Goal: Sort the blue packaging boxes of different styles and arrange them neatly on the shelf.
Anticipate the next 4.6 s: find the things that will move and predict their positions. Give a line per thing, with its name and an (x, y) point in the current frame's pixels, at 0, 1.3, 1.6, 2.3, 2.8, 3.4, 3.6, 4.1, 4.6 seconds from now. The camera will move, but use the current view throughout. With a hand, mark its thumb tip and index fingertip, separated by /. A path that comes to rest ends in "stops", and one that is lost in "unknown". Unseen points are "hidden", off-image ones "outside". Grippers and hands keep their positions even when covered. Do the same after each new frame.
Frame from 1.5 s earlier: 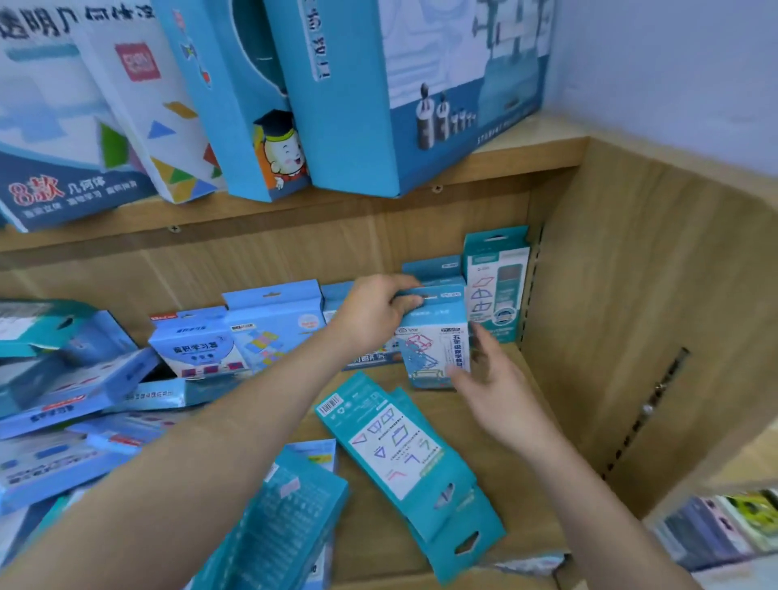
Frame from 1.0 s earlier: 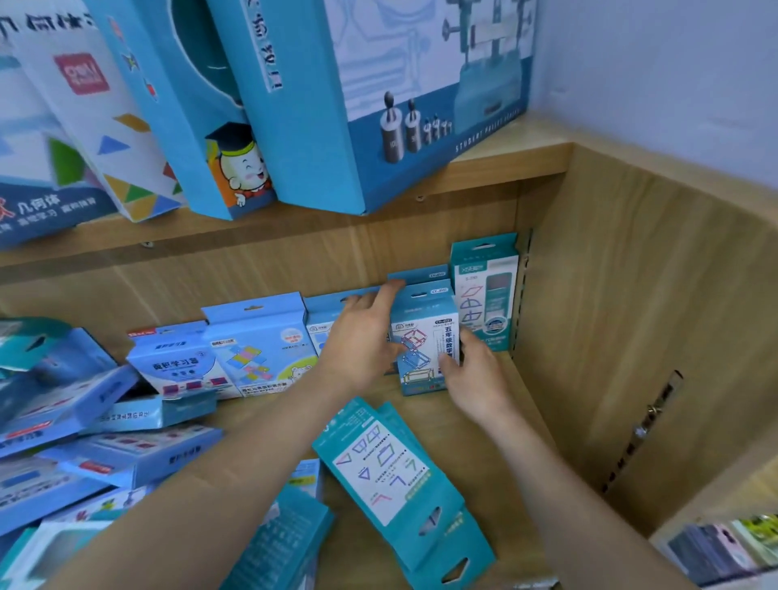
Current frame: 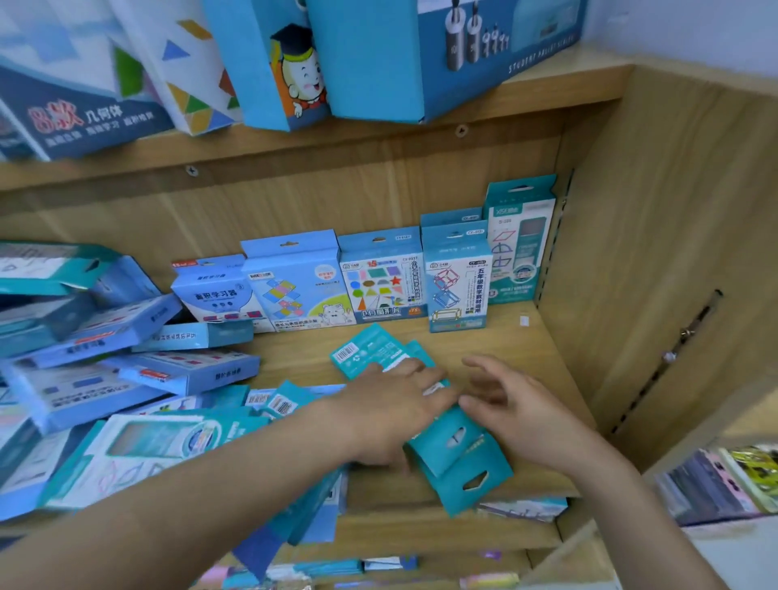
teal magnetic geometry box: (401, 392) (338, 324) (345, 334) (331, 302) (331, 302) (344, 327) (346, 326) (431, 312) (541, 271)
teal magnetic geometry box: (462, 465) (462, 348) (472, 341) (533, 280) (523, 249) (522, 241) (534, 194) stops
left hand: (403, 456)/(457, 387) (326, 296)/(326, 242) (340, 312)/(345, 285) (537, 244)/(525, 215) (505, 219)/(503, 187) (374, 286)/(356, 223) (350, 309)/(332, 261) (432, 273)/(400, 267) (537, 242)/(532, 212)
right hand: (455, 400)/(453, 356) (505, 331)/(502, 339) (491, 277)/(489, 279) (554, 265)/(557, 199) (520, 278)/(532, 212) (506, 268)/(512, 207) (481, 278)/(488, 215) (405, 333)/(473, 220) (523, 311)/(569, 231)

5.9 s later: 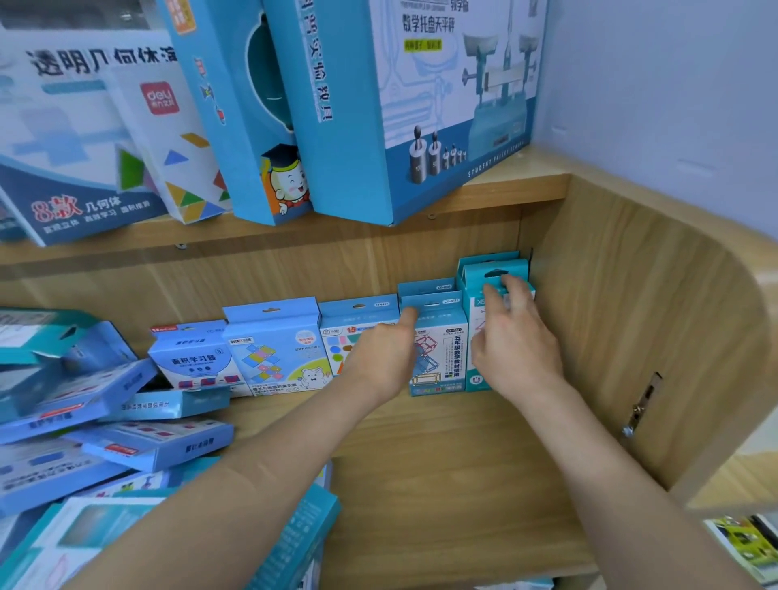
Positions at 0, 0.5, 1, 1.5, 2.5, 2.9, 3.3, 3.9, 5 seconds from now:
light blue box with wireframe cube pictures: (438, 347) (425, 327) stops
light blue box with wireframe cube pictures: (164, 404) (164, 404) (164, 404) (135, 411) (99, 373) (171, 364) (295, 402) (432, 370) (435, 360)
blue and white area-learning box: (75, 399) (75, 399) (75, 399) (33, 408) (78, 408) (94, 408) stops
left hand: (406, 342)/(413, 308) (304, 369)/(321, 368) (36, 432)/(65, 421) outside (88, 405)/(98, 363) (160, 393)/(173, 363) (285, 404)/(280, 369) (419, 371)/(403, 333) (361, 374)/(371, 365)
right hand: (475, 329)/(491, 279) (454, 336)/(466, 283) (246, 425)/(233, 382) (209, 397)/(183, 370) (133, 298)/(107, 298) (192, 373)/(187, 298) (332, 408)/(357, 330) (449, 389)/(446, 344) (428, 391)/(435, 336)

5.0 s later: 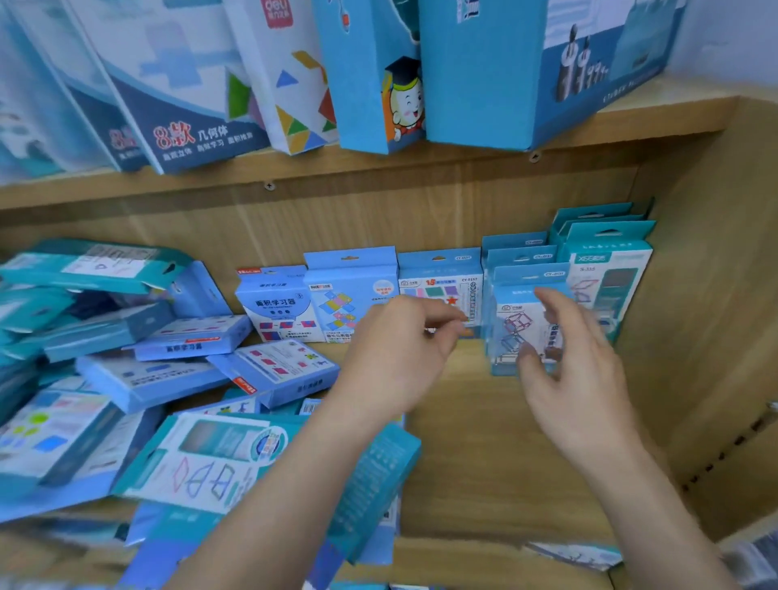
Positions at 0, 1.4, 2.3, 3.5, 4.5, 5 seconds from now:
light blue box with wireframe cube pictures: (526, 322) (526, 322) (526, 322) (539, 329) (480, 334) (480, 334)
teal magnetic geometry box: (97, 265) (100, 252) (247, 293) (611, 332) (604, 300) (605, 303)
left hand: (457, 322)/(465, 314) (65, 276)/(69, 242) (79, 230)/(105, 255) (523, 321)/(544, 274) (507, 319)/(520, 269) (510, 320)/(522, 271)
right hand: (524, 346)/(537, 289) (156, 317)/(158, 275) (254, 310)/(231, 282) (652, 293)/(635, 253) (573, 321)/(602, 250) (588, 310)/(625, 232)

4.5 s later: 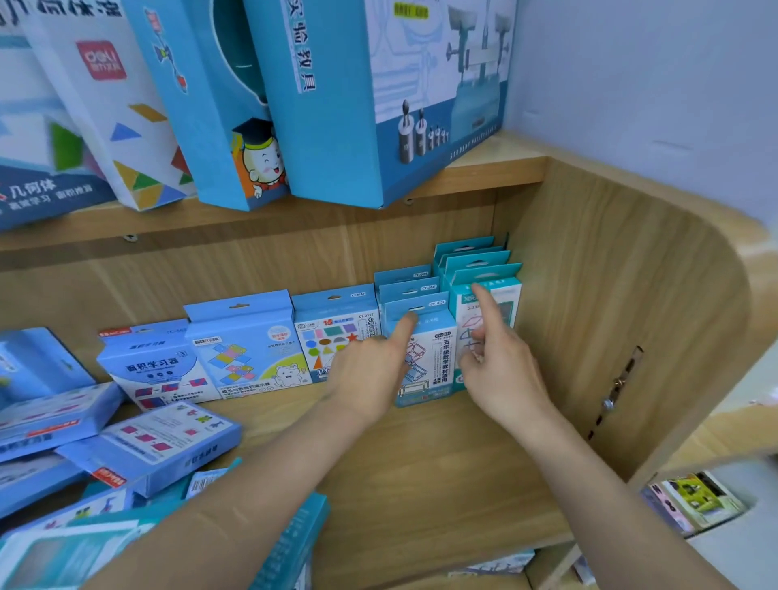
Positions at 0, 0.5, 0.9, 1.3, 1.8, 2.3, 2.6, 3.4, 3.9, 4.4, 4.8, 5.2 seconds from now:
teal magnetic geometry box: (67, 553) (67, 553) (67, 553) (95, 589) (106, 573) outside outside outside outside (9, 474) (99, 425) (162, 403)
teal Deli window box with blue hang tab: outside outside outside outside outside outside outside (210, 427) (259, 381) (296, 397) (350, 423) (367, 444)
left hand: (404, 351)/(411, 302) (405, 354)/(411, 306) (222, 438)/(256, 422) outside outside outside outside outside outside outside (29, 449)/outside (109, 413)/(76, 353)
right hand: (460, 347)/(474, 281) (469, 337)/(488, 265) (353, 372)/(332, 359) outside/(119, 522) outside/(90, 545) outside outside (199, 407)/(179, 428) (235, 344)/(236, 355) (286, 369)/(291, 371) (348, 395)/(350, 409) (367, 411)/(369, 424)

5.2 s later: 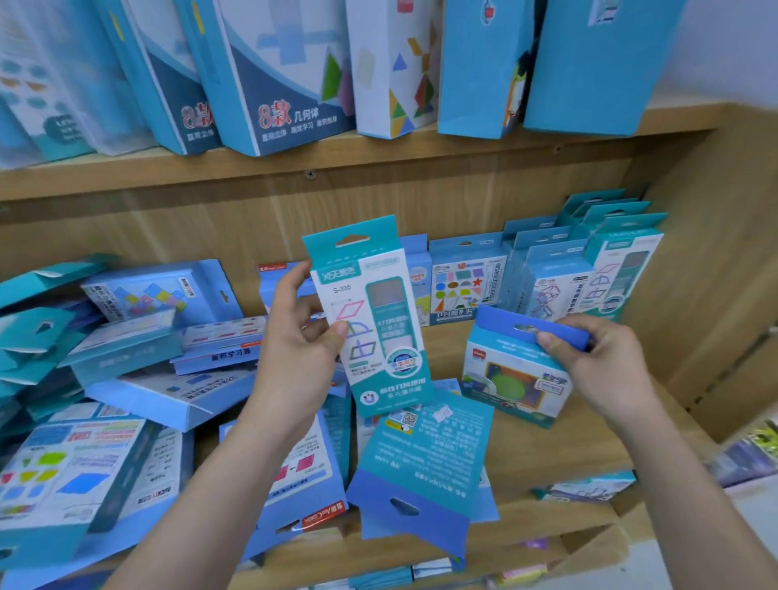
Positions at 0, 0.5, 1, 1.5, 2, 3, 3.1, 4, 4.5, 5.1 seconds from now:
teal magnetic geometry box: (371, 316) (462, 260) (543, 242) (679, 256) (631, 293) (636, 283) (640, 279) (588, 296) stops
teal Deli window box with blue hang tab: (520, 367) (554, 386) (553, 386) (555, 375) stops
blue and white area-learning box: (325, 359) (325, 359) (325, 359) (325, 359) (325, 359) (325, 359) (325, 359) (304, 366) (338, 328) (345, 298)
left hand: (342, 319)/(324, 264) (438, 255)/(437, 229) (518, 240)/(532, 202) (652, 256)/(661, 221) (639, 260)/(631, 240) (596, 252)/(604, 234) (576, 245)/(584, 243) (222, 393)/(249, 380) (228, 388)/(233, 374) (274, 351)/(288, 344)
right hand: (537, 334)/(543, 344) (581, 353)/(586, 361) (576, 354)/(581, 325) (703, 266)/outside (672, 282)/(666, 233) (646, 283)/(653, 231) (642, 278)/(647, 225) (315, 397)/(317, 359) (367, 286)/(361, 299) (375, 259)/(367, 265)

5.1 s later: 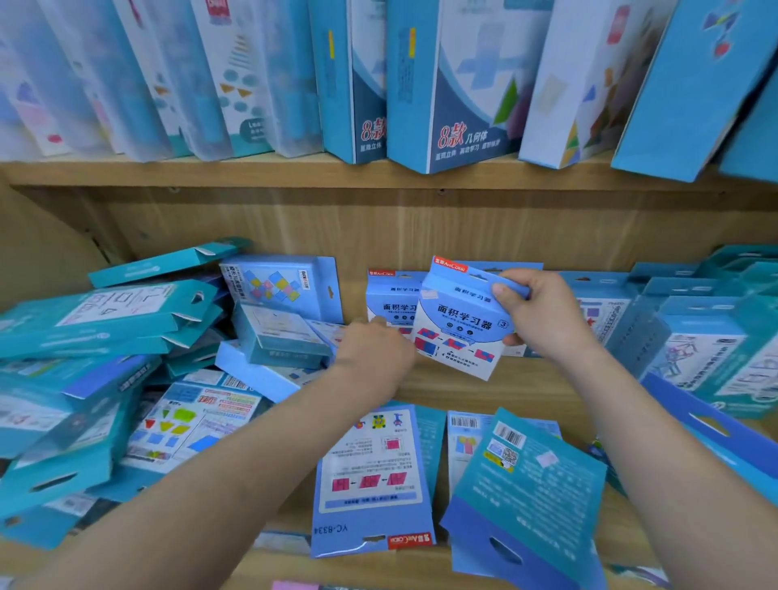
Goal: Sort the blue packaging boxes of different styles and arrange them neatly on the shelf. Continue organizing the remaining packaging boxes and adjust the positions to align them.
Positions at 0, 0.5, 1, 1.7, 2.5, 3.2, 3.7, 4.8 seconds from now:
blue and white area-learning box: (464, 319) (407, 322) (408, 320) (411, 318) (403, 295) stops
blue and white area-learning box: (328, 337) (378, 364) (363, 370) (363, 370) (351, 340) (408, 344) (449, 341) (402, 342)
left hand: (379, 356)/(390, 351) (344, 350)/(365, 344) (381, 334)/(359, 308) (391, 313)/(373, 303) (296, 355)/(299, 327) (362, 348)/(353, 314) (412, 361)/(398, 333) (389, 332)/(376, 308)
right hand: (495, 283)/(484, 287) (425, 295)/(423, 297) (438, 314)/(444, 266) (442, 335)/(424, 326) (385, 329)/(393, 348) (464, 301)/(447, 317) (481, 330)/(481, 308) (444, 339)/(431, 320)

